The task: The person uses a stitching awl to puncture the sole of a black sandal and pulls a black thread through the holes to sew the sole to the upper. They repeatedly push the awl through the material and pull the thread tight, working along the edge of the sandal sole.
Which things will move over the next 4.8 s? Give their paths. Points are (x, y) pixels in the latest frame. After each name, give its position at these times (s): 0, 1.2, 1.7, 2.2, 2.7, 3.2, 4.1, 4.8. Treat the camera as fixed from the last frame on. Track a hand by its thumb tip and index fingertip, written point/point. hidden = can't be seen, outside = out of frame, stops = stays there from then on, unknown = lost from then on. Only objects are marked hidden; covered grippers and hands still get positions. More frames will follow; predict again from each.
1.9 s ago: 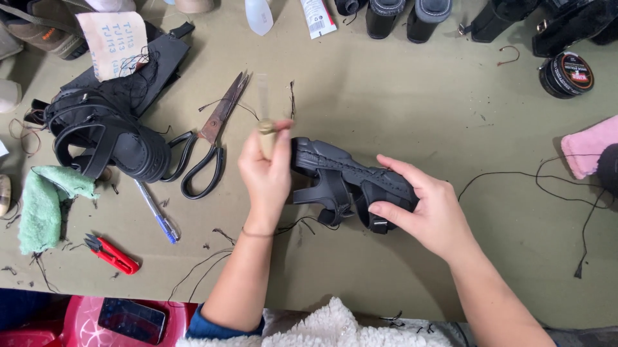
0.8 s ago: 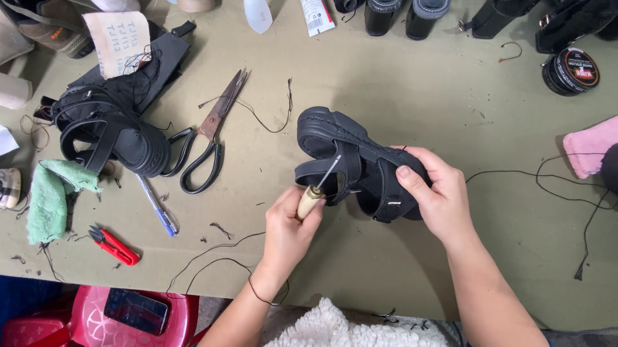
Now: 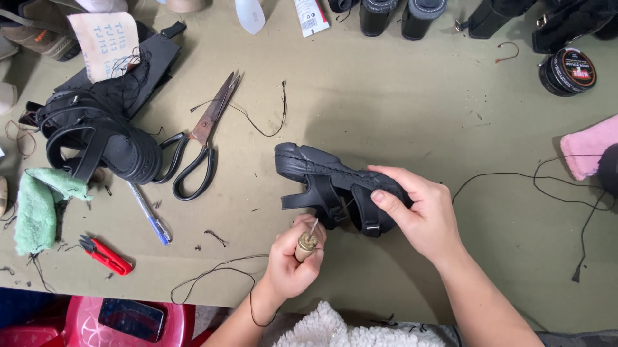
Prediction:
wooden-handled stitching awl: (307, 242) (340, 274) (336, 247) (320, 237) (341, 230) (334, 239) (319, 243) (197, 206)
long black thread: (222, 268) (202, 281) (224, 253) (224, 242) (225, 249) (218, 245) (213, 237) (236, 242)
left hand: (318, 246)/(311, 257) (342, 272)/(347, 267) (347, 245)/(342, 250) (334, 236)/(332, 240) (331, 229)/(335, 212) (316, 219)/(331, 211) (326, 244)/(322, 212) (222, 211)/(224, 191)
right hand: (374, 193)/(371, 172) (362, 202)/(366, 176) (368, 197)/(365, 176) (362, 200)/(364, 176) (357, 211)/(365, 186) (355, 210)/(364, 186) (350, 205)/(356, 183) (362, 221)/(370, 197)

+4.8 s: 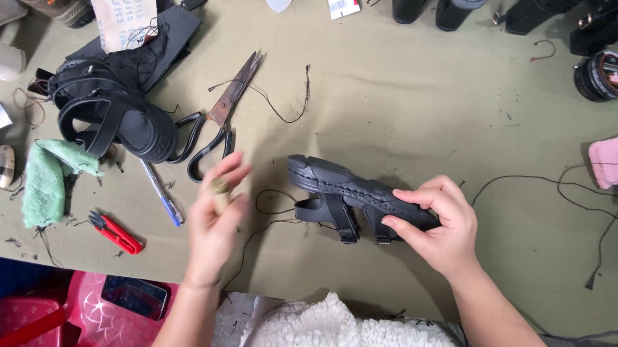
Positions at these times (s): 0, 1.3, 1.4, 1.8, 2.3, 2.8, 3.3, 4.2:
wooden-handled stitching awl: (220, 190) (287, 182) (286, 182) (286, 183) (288, 184) (288, 181) (287, 180) (280, 177)
long black thread: (259, 229) (491, 183) stops
left hand: (245, 197)/(248, 176) (304, 194)/(308, 159) (305, 194)/(309, 159) (304, 193)/(310, 162) (306, 194)/(311, 162) (306, 192)/(312, 161) (307, 190)/(311, 160) (302, 186)/(307, 172)
right hand: (387, 216)/(398, 192) (433, 214)/(443, 227) (432, 214)/(444, 230) (431, 221)/(440, 233) (437, 220)/(446, 233) (436, 216)/(447, 230) (448, 221)/(459, 232) (439, 228)/(454, 242)

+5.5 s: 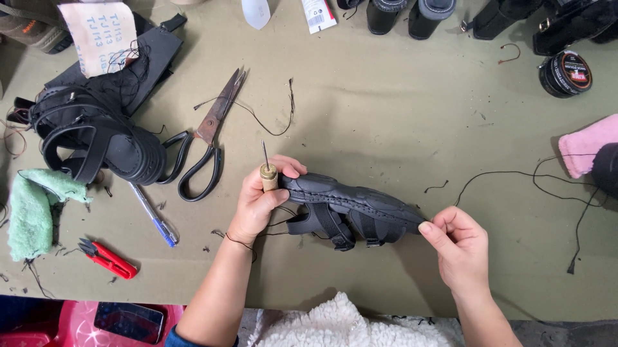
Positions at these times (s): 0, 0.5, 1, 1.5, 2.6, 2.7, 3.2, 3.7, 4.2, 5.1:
wooden-handled stitching awl: (268, 173) (269, 173) (269, 171) (265, 163) (336, 161) (343, 166) (409, 295) (149, 209) (299, 238) (299, 198)
long black thread: (473, 178) (475, 179) (477, 190) (448, 136) (328, 143) (327, 143) (407, 245) (297, 180) (370, 251) (263, 243)
left hand: (286, 194)/(293, 179) (285, 191)/(293, 177) (287, 189)/(294, 175) (281, 177)/(278, 153) (339, 177)/(334, 162) (345, 182)/(337, 170) (391, 295)/(400, 291) (205, 225)/(212, 224) (292, 261)/(308, 232) (304, 208)/(309, 201)
right hand: (424, 224)/(436, 235) (423, 223)/(435, 235) (555, 182)/(552, 167) (389, 208)/(392, 158) (443, 151)/(425, 140) (443, 151)/(426, 141) (441, 159)/(425, 148) (449, 165)/(450, 142) (481, 154)/(464, 138) (400, 175)/(392, 161)

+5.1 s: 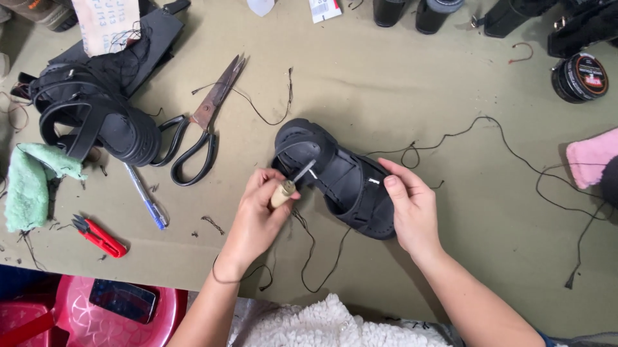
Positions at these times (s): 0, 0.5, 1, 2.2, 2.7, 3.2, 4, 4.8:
wooden-handled stitching awl: (286, 190) (336, 231) (328, 209) (307, 227) (305, 212) (308, 229) (308, 251) (311, 236)
left hand: (290, 200)/(296, 194) (325, 250)/(330, 208) (325, 231)/(317, 195) (303, 246)/(299, 224) (298, 224)/(286, 205) (308, 239)/(284, 225) (311, 260)/(283, 247) (315, 239)/(307, 249)
right hand: (391, 173)/(385, 159) (397, 170)/(378, 163) (397, 168)/(378, 163) (366, 218)/(378, 186) (340, 244)/(355, 203) (350, 246)/(363, 206) (362, 250)/(366, 211) (360, 250)/(365, 213)

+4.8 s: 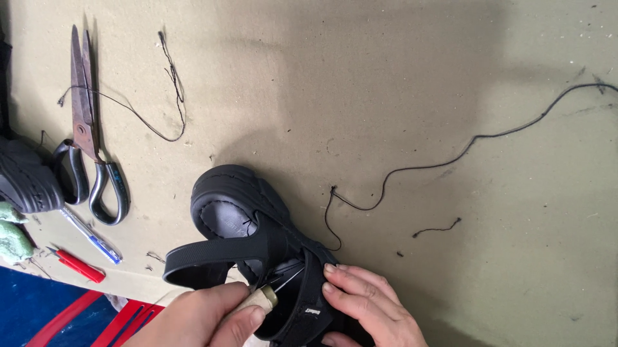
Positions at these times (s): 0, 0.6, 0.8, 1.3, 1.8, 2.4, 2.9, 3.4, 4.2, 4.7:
wooden-handled stitching awl: (263, 299) (266, 299) (268, 297) (258, 292) (244, 301) (228, 332) (236, 322) (244, 304) stops
left hand: (261, 312)/(259, 314) (266, 312)/(253, 305) (268, 311)/(250, 312) (255, 314)/(241, 290) (246, 328)/(228, 300) (213, 330)/outside (226, 335)/(227, 344) (233, 320)/(205, 332) (254, 324)/(220, 311) (253, 322)/(226, 307)
right hand: (319, 332)/(322, 289) (318, 330)/(321, 288) (317, 330)/(321, 284) (320, 330)/(321, 288) (314, 344)/(318, 304) (299, 324)/(298, 300) (299, 319)/(300, 290) (303, 310)/(303, 287) (307, 295)/(302, 274) (308, 295)/(301, 273)

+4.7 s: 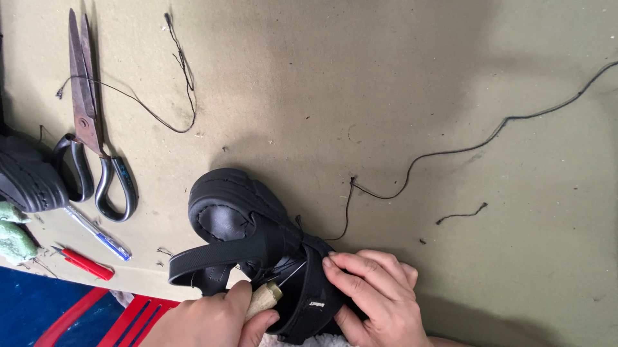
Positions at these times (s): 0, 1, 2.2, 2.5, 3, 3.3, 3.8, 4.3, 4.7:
wooden-handled stitching awl: (267, 295) (265, 289) (277, 319) (281, 329) (276, 338) (278, 321) (275, 344) (280, 318) (277, 333)
left hand: (274, 316)/(245, 302) (270, 305)/(238, 294) unknown
right hand: (333, 288)/(326, 266) (335, 288)/(329, 266) (335, 297)/(317, 277) (340, 338)/(342, 264) (345, 315)/(342, 279) (351, 313)/(348, 274) (344, 315)/(336, 278) (346, 313)/(345, 276) (342, 317)/(341, 281)

